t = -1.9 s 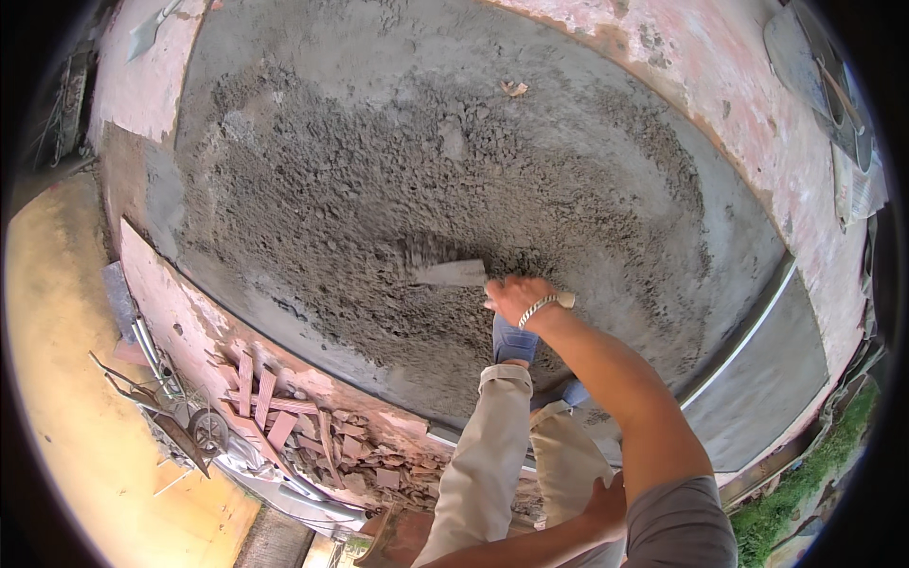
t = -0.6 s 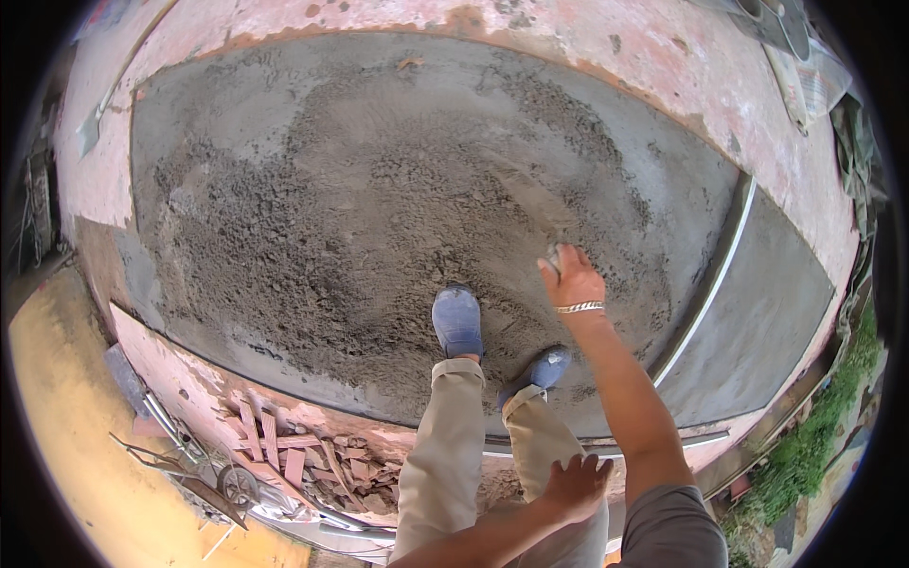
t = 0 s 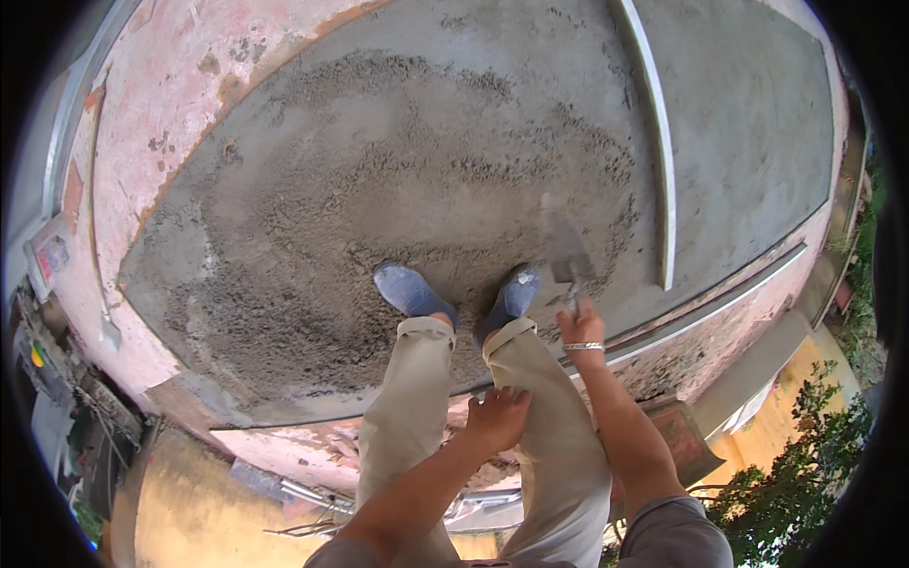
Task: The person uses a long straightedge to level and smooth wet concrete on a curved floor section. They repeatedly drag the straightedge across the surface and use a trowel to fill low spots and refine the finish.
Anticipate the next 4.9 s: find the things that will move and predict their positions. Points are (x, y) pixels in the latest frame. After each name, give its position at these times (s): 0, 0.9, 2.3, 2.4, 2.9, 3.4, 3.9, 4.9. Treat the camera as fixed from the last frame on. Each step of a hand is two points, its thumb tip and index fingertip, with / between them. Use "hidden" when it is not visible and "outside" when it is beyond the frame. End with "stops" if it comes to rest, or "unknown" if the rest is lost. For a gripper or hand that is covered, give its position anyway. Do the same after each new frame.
short aluminium straightedge: (662, 131) (662, 131) (667, 177) (663, 180) (627, 214) (572, 254) (532, 276) (576, 280)
pointed trowel with pale handle: (570, 263) (549, 385) (395, 371) stops
left hand: (517, 420)/(520, 397) (372, 498)/(373, 482) (649, 133)/(658, 129) (645, 137)/(654, 132) (610, 167)/(620, 163) (554, 198)/(561, 199) (511, 214)/(530, 211) (550, 236)/(565, 233)
right hand: (556, 308)/(574, 293) (526, 407)/(525, 413) (353, 388)/(353, 389) (345, 387)/(345, 389) (358, 380)/(356, 384) (370, 368)/(368, 376) (403, 362)/(396, 367) (409, 371)/(402, 375)

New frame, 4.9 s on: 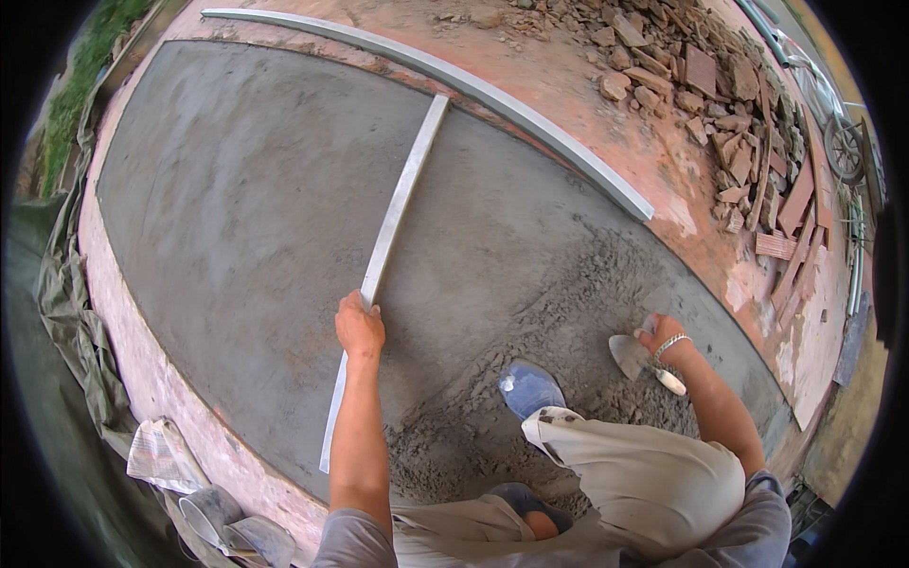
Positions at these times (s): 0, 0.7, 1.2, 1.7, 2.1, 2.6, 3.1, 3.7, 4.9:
short aluminium straightedge: (374, 273) (305, 240) (338, 246) (398, 298) (322, 260) (299, 227) (327, 225) (385, 256) (436, 297)
left hand: (375, 309)/(361, 298) (316, 252)/(299, 248) (346, 276)/(330, 268) (402, 333)/(390, 316) (326, 287)/(311, 269) (308, 234)/(291, 223) (336, 241)/(319, 225) (390, 279)/(376, 258) (428, 316)/(424, 290)
right hand: (637, 334)/(651, 332) (647, 340)/(661, 335) (652, 337)/(664, 331) (643, 326)/(656, 322) (645, 332)/(658, 327) (661, 339)/(672, 334) (662, 341)/(675, 335) (656, 330)/(668, 323) (629, 324)/(642, 320)

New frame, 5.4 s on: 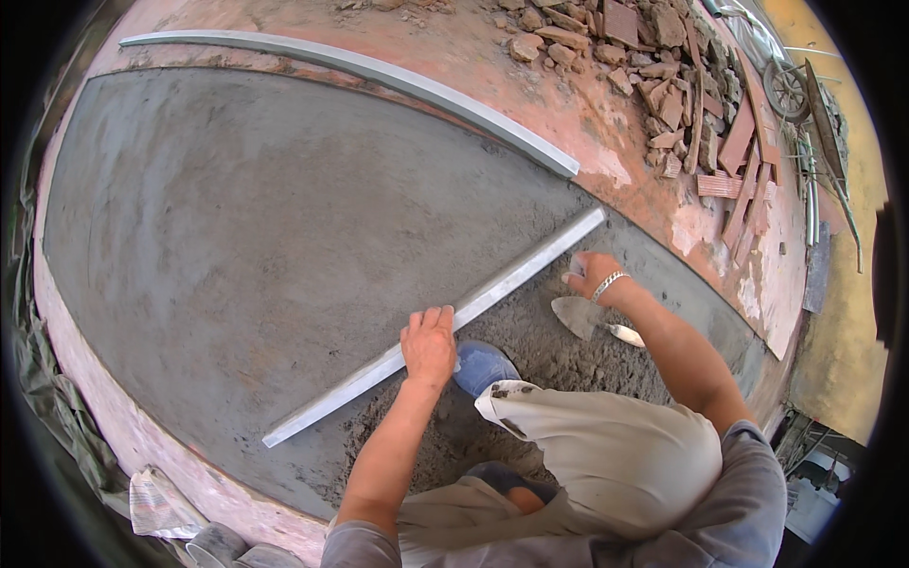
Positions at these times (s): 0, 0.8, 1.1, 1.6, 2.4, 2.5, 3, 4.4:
short aluminium straightedge: (443, 328) (327, 143) (248, 136) (199, 306) (262, 343) (272, 345) (297, 393) (263, 353)
left hand: (446, 330)/(449, 309) (318, 316)/(302, 291) (278, 524)/(261, 514) (299, 531)/(282, 525) (306, 508)/(290, 500) (294, 500)/(278, 490) (270, 472)/(268, 464) (243, 443)/(243, 436)
right hand: (566, 278)/(580, 275) (444, 180)/(443, 155) (337, 147)/(334, 125) (245, 276)/(234, 264) (333, 272)/(308, 267) (345, 270)/(318, 266) (378, 259)/(347, 261) (329, 211)/(304, 213)

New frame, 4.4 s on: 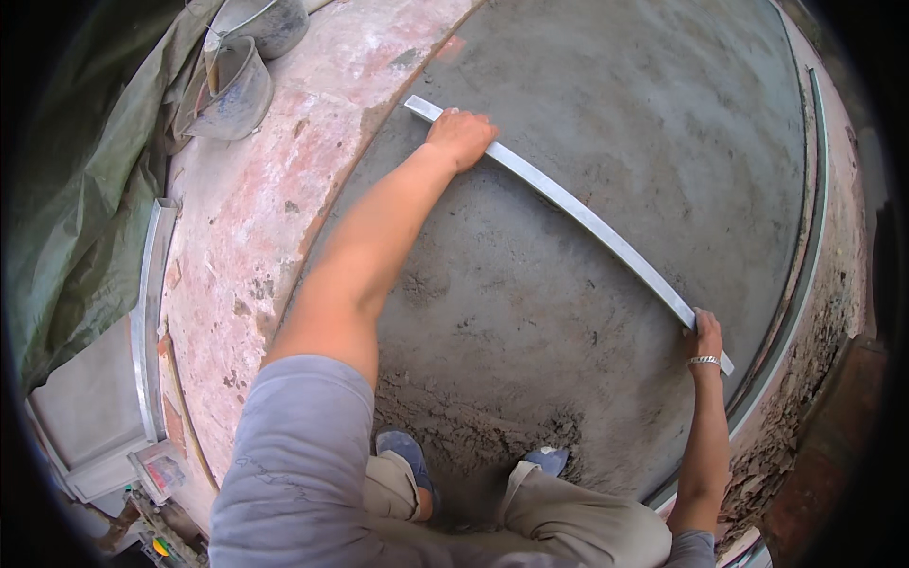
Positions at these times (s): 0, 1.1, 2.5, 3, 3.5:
short aluminium straightedge: (596, 226) (471, 365) (442, 355) (414, 391) (453, 327)
left hand: (477, 138)/(482, 138) (349, 335)/(359, 322) (335, 353)/(337, 336) (314, 398)/(314, 383) (342, 340)/(344, 324)
right hand: (688, 333)/(694, 309) (640, 397)/(636, 379) (631, 367)/(625, 349) (584, 377)/(575, 362) (647, 319)/(640, 299)

